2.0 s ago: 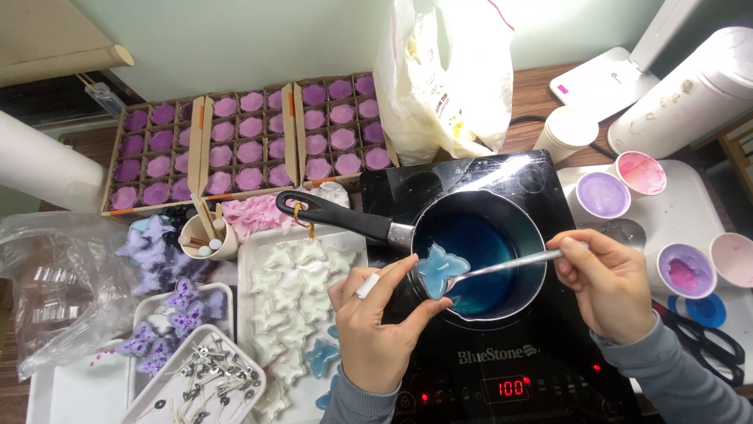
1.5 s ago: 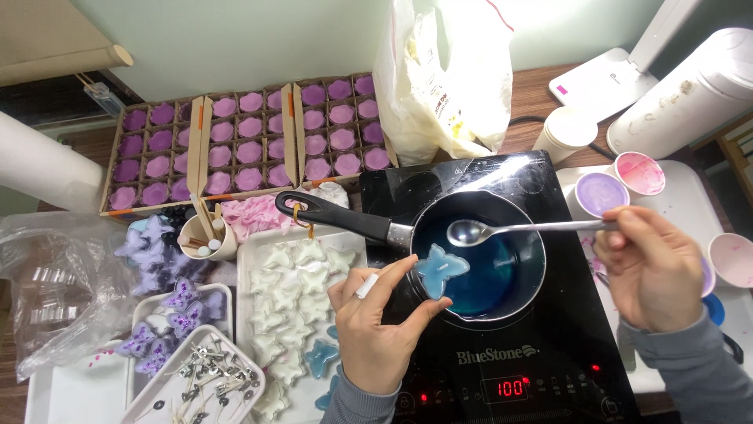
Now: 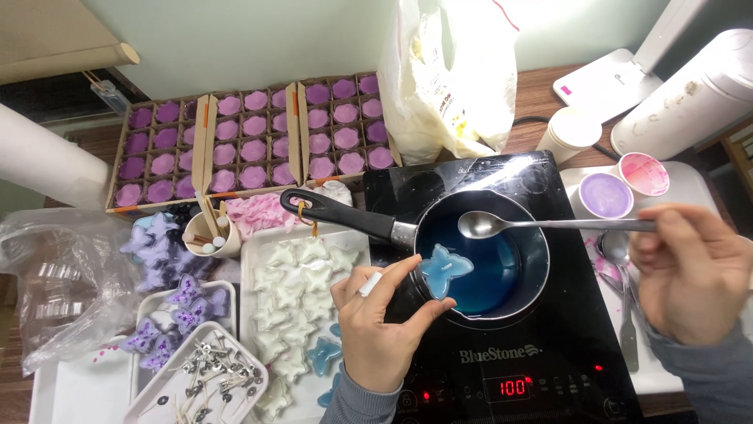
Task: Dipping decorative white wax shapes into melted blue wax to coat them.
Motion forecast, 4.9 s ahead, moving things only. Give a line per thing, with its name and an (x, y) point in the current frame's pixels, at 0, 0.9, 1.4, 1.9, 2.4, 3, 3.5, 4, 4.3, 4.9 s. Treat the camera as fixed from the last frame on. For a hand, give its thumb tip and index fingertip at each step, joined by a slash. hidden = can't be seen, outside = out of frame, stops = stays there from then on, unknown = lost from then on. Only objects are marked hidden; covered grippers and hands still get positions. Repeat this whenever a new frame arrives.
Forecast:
long metal spoon: (551, 224) (506, 235) stops
blue wax butterfly: (445, 270) (441, 277) (419, 299) (385, 337) (344, 372) (312, 395) (304, 396) (305, 388) (306, 383) (307, 381)
left hand: (452, 306)/(418, 262) (450, 315)/(413, 269) (426, 340)/(387, 292) (391, 382)/(347, 333) (348, 416)/(305, 371) outside/(271, 396) outside/(271, 399) (299, 415)/(268, 388) (302, 411)/(272, 383) (301, 407)/(275, 380)
right hand: (671, 218)/(648, 224) (561, 255)/(588, 219) (446, 329)/(431, 265) (392, 364)/(364, 302) (348, 403)/(309, 336) outside/(262, 371) (299, 422)/(251, 375) (305, 404)/(258, 366) (306, 395)/(258, 364) (310, 391)/(265, 359)

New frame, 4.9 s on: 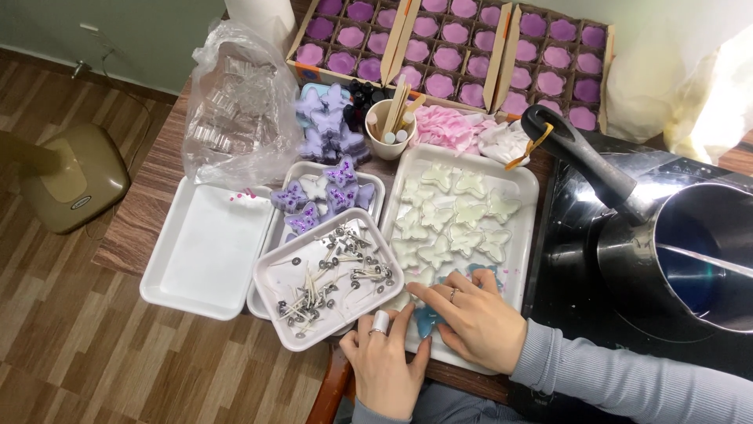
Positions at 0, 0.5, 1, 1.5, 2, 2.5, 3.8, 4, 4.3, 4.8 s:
small white tray of candle wicks: (328, 278) (328, 278) (328, 278) (328, 278) (328, 278) (326, 278) (291, 294) (285, 287) (273, 286) (234, 269)
left hand: (427, 341)/(409, 305) (427, 339)/(410, 301) (427, 338)/(413, 300) (431, 338)/(414, 293) (407, 324)/(390, 305) (299, 318)/(270, 303) (223, 287)/(210, 272) (222, 281)/(207, 266) (196, 285)/(194, 263) (159, 266)/(156, 246)
right hand: (443, 331)/(413, 282) (441, 326)/(411, 279) (444, 327)/(415, 277) (457, 310)/(439, 269) (428, 305)/(424, 284) (400, 267)/(396, 254) (354, 321)/(358, 325) (343, 315)/(349, 321) (334, 315)/(337, 321) (291, 310)/(292, 303)

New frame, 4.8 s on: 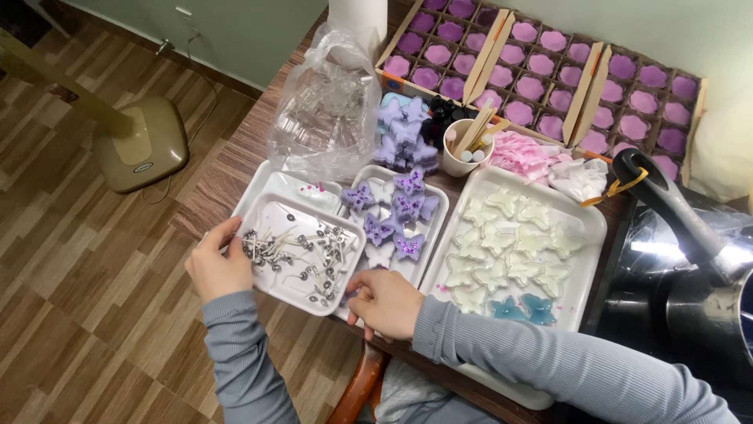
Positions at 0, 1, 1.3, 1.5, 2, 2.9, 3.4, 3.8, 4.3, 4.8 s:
wax butterfly, white then blue-coated: (446, 318) (446, 318) (446, 318) (454, 320) (454, 320) (573, 352) (721, 380) (716, 366) (694, 348) (681, 330)
small white tray of candle wicks: (299, 253) (306, 240) stops
left hand: (235, 238)/(234, 219) (391, 287)/(386, 267) (452, 333)/(451, 290) (452, 340)/(454, 291) (446, 334)/(449, 289) (573, 386)/(562, 325) (727, 417)/(727, 349) (725, 395)/(726, 333) (706, 380)/(706, 322) (693, 359)/(688, 305)
right hand: (352, 301)/(349, 295) (447, 319)/(439, 291) (463, 337)/(452, 290) (464, 343)/(455, 294) (461, 339)/(455, 303) (598, 389)/(600, 331) outside outside outside outside

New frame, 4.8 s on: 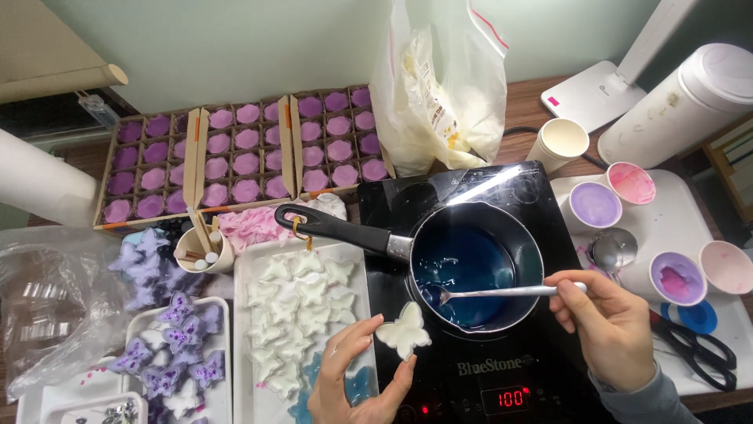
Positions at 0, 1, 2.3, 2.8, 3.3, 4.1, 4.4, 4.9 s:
long metal spoon: (508, 292) (548, 273) (507, 294) (520, 267) (549, 264) (569, 269) (540, 254) (508, 295)
wax butterfly, white then blue-coated: (404, 332) (449, 287) (429, 289) (430, 289) (441, 283) (440, 281) (439, 281) (434, 285)
left hand: (409, 358)/(364, 332) (454, 308)/(414, 270) (433, 319)/(384, 293) (434, 318)/(385, 294) (444, 312)/(403, 286) (445, 311)/(401, 284) (442, 310)/(399, 285) (438, 314)/(393, 291)
right hand: (567, 287)/(551, 280) (673, 271)/(647, 269) (566, 285)/(549, 278) (608, 264)/(590, 257) (666, 260)/(640, 259) (704, 282)/(689, 282) (625, 263)/(611, 253) (567, 283)/(551, 276)

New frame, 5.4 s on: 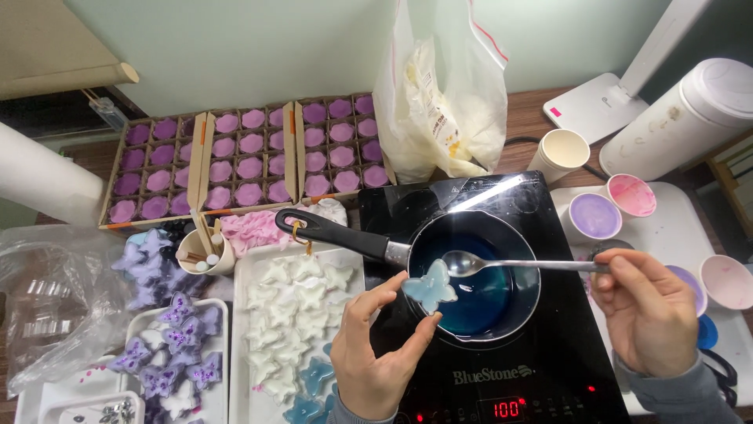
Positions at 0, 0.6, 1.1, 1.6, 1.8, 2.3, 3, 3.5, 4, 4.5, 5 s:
long metal spoon: (527, 264) (533, 277) (549, 290) (516, 275) (502, 290) (508, 277) (535, 272) (552, 294) (518, 272) (508, 296) (529, 268)
left hand: (434, 317)/(389, 290) (444, 309)/(403, 280) (438, 308)/(396, 281) (437, 310)/(395, 283) (437, 312)/(392, 285) (431, 310)/(386, 284) (444, 306)/(402, 279) (442, 304)/(400, 277) (438, 305)/(396, 279) stops
right hand: (624, 264)/(604, 261) (648, 277)/(624, 273) (664, 293)/(663, 279) (576, 279)/(566, 270) (557, 287)/(543, 278) (588, 273)/(572, 267) (653, 271)/(629, 269) (682, 319)/(681, 313) (579, 281)/(569, 269) (572, 289)/(556, 282) (628, 266)/(608, 264)

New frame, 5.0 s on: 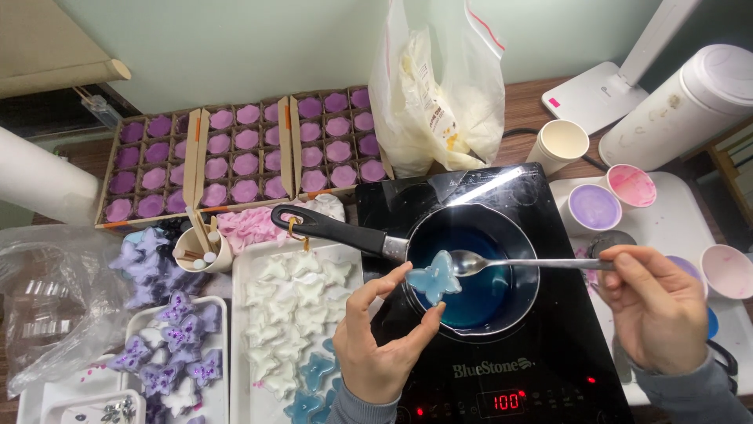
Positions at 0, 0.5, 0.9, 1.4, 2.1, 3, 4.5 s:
long metal spoon: (529, 263) (550, 262) (539, 286) (564, 240) (501, 290) (546, 243) (533, 256)
right hand: (629, 260)/(609, 258) (674, 252)/(649, 260) (665, 292)/(653, 278) (687, 251)/(672, 254) (558, 283)/(544, 276) (662, 247)/(641, 252) (618, 261)/(606, 258)

